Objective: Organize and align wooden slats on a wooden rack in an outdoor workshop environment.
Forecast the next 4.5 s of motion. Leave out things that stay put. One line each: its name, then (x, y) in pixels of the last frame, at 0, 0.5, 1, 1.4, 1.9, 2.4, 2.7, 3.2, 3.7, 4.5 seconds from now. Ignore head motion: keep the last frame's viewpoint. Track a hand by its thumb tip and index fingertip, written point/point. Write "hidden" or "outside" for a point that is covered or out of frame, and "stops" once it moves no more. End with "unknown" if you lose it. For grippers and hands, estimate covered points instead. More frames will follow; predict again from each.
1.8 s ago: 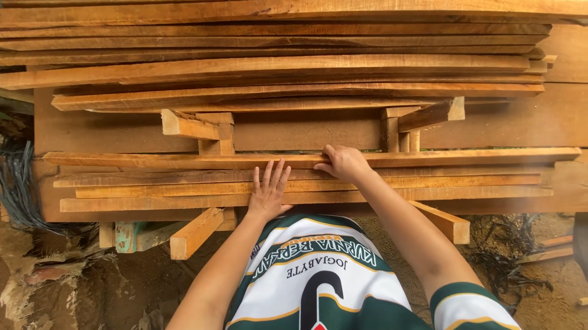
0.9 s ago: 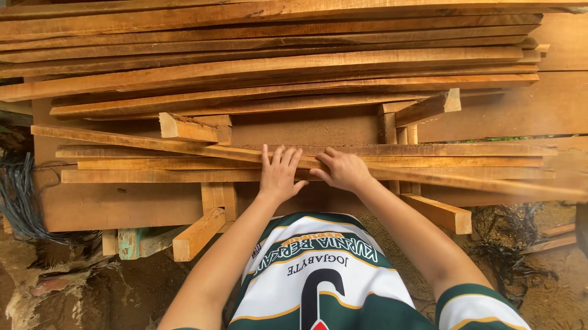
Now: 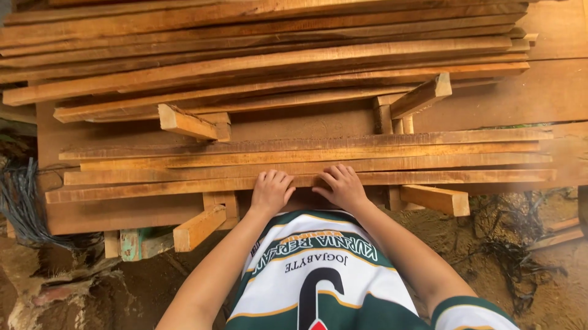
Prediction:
long brown wooden slat: (303, 182) (303, 188) (304, 195) (306, 194) (305, 196) (305, 194) (305, 195) (306, 187) (306, 187) hidden
bunch of three brown wooden slats: (306, 157) (306, 164) (305, 171) (306, 172) (306, 173) (307, 171) (306, 172) (305, 163) (319, 144) (319, 144)
left hand: (294, 190)/(292, 178) (297, 169)/(281, 147) (287, 212)/(283, 167) (275, 208)/(282, 165) (288, 210)/(279, 162) (296, 194)/(276, 155) (294, 176)/(277, 156) (289, 153)/(276, 154) (289, 40)/(286, 34) outside
right hand: (314, 189)/(318, 174) (321, 162)/(334, 145) (319, 189)/(329, 148) (324, 167)/(340, 149) (325, 170)/(339, 155) (325, 168)/(337, 155) (324, 167)/(338, 155) (315, 159)/(336, 152) (329, 40)/(339, 27) outside

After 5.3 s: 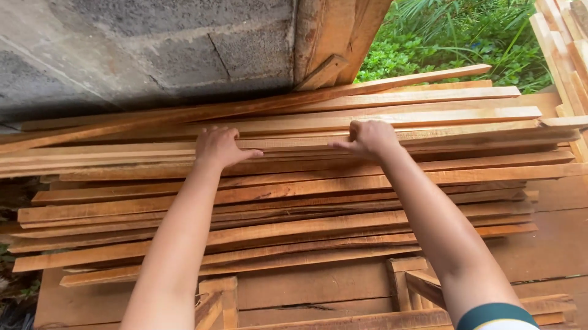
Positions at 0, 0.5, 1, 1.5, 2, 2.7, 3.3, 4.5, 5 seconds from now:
bunch of pale wooden slats: (294, 147) (294, 169) (283, 224) (279, 241) (283, 259) stops
long orange-brown wooden slat: (248, 106) (248, 106) (248, 106) (248, 106) (256, 120) (277, 174) (282, 225) stops
bunch of long pale wooden slats: (294, 124) (294, 124) (294, 124) (294, 124) (294, 124) (294, 124) (284, 122) (281, 122) (285, 141)
left hand: (260, 152)/(236, 141) (266, 182)/(240, 158) (267, 229)/(249, 201) (264, 220)/(251, 212) (235, 131)/(213, 121) (235, 184)/(228, 171) (249, 121)/(224, 102) (230, 142)/(227, 118) (221, 164)/(219, 129)
right hand: (331, 144)/(356, 140) (324, 182)/(341, 158) (331, 244)/(333, 205) (328, 240)/(340, 222) (322, 128)/(331, 107) (352, 174)/(352, 163) (323, 113)/(341, 92) (332, 140)/(335, 112) (349, 159)/(351, 123)

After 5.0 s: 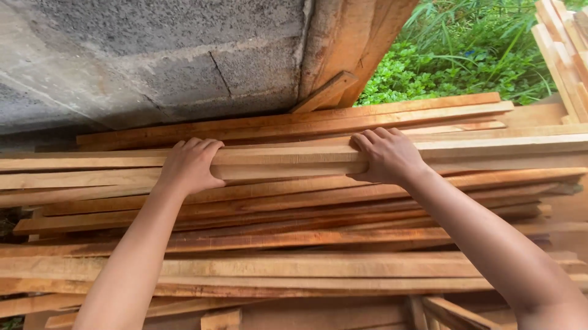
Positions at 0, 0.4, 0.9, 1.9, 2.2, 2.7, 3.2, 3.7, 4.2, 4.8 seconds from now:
bunch of long pale wooden slats: (289, 160) (289, 231) (288, 252) (280, 264) stops
long pale wooden slat: (275, 168) (275, 168) (275, 168) (279, 151) (285, 159) (315, 250) outside outside outside outside
left hand: (222, 183)/(218, 146) (246, 253)/(228, 208) (250, 244)/(225, 226) (237, 169)/(215, 148) (228, 178)/(213, 165) (211, 259)/(200, 243) outside outside outside outside
right hand: (356, 176)/(357, 138) (365, 237)/(365, 195) (339, 240)/(350, 210) (326, 154)/(330, 125) (341, 165)/(346, 142) (373, 264)/(385, 239) outside outside outside outside

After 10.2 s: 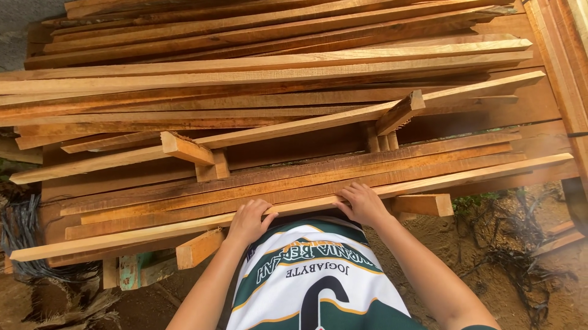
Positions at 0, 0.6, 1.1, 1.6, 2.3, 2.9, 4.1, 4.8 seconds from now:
long pale wooden slat: (285, 127) (285, 127) (285, 127) (285, 127) (285, 127) (290, 129) (301, 181) (311, 194)
left hand: (274, 214)/(271, 208) (272, 223)/(272, 207) (272, 220)/(270, 208) (272, 215)/(270, 201) (274, 179)/(270, 170) (247, 151)/(246, 139) (265, 194)/(269, 180) (280, 206)/(274, 194)
right hand: (335, 203)/(339, 196) (332, 211)/(333, 195) (332, 209)/(335, 196) (330, 205)/(329, 191) (323, 164)/(325, 152) (326, 134)/(324, 123) (338, 185)/(340, 167) (338, 188)/(341, 183)

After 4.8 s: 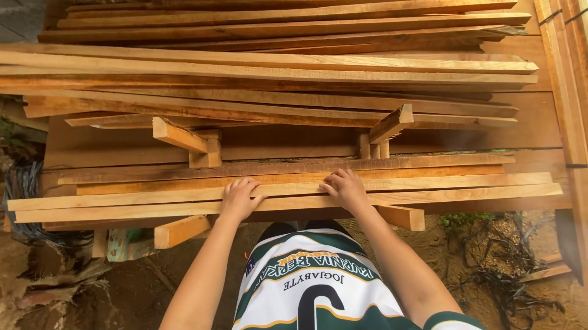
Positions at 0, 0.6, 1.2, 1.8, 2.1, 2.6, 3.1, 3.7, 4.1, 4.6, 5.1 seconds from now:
left hand: (263, 197)/(259, 185) (269, 203)/(258, 186) (271, 204)/(265, 181) (271, 203)/(264, 185) (272, 204)/(263, 183) (276, 210)/(263, 181) (273, 209)/(265, 186) (270, 208)/(266, 184) (271, 210)/(264, 181) (268, 218)/(262, 188) (266, 220)/(263, 190)
right hand: (323, 186)/(326, 181) (318, 196)/(324, 181) (315, 192)/(323, 179) (313, 192)/(321, 182) (311, 193)/(322, 184) (308, 186)/(320, 164) (311, 200)/(319, 187) (310, 194)/(314, 182) (310, 195)/(315, 182) (306, 200)/(312, 187) (300, 215)/(308, 184)

